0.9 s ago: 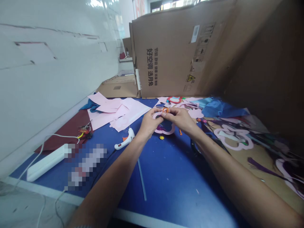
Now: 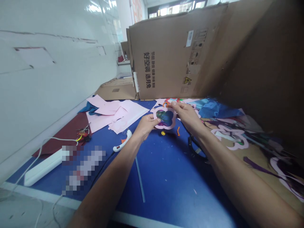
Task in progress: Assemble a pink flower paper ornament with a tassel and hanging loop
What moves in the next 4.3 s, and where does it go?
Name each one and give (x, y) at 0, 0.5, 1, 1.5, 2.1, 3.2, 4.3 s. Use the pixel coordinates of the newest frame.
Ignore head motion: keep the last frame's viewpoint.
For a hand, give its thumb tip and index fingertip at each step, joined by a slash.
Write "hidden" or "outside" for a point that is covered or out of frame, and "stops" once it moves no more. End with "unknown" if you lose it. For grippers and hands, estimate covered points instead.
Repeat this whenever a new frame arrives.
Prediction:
pink flower paper ornament: (164, 117) (167, 117) (167, 117) (166, 117) (157, 110) (160, 105) (163, 112)
left hand: (164, 120)/(163, 118) (167, 121)/(165, 120) (170, 123)/(166, 121) (170, 122)/(166, 122) (164, 116)/(160, 114) (167, 114)/(164, 112) (167, 110)/(164, 112)
right hand: (169, 102)/(167, 111) (166, 107)/(169, 114) (165, 107)/(173, 115) (165, 107)/(169, 113) (162, 111)/(169, 116) (164, 107)/(169, 111) (163, 105)/(165, 107)

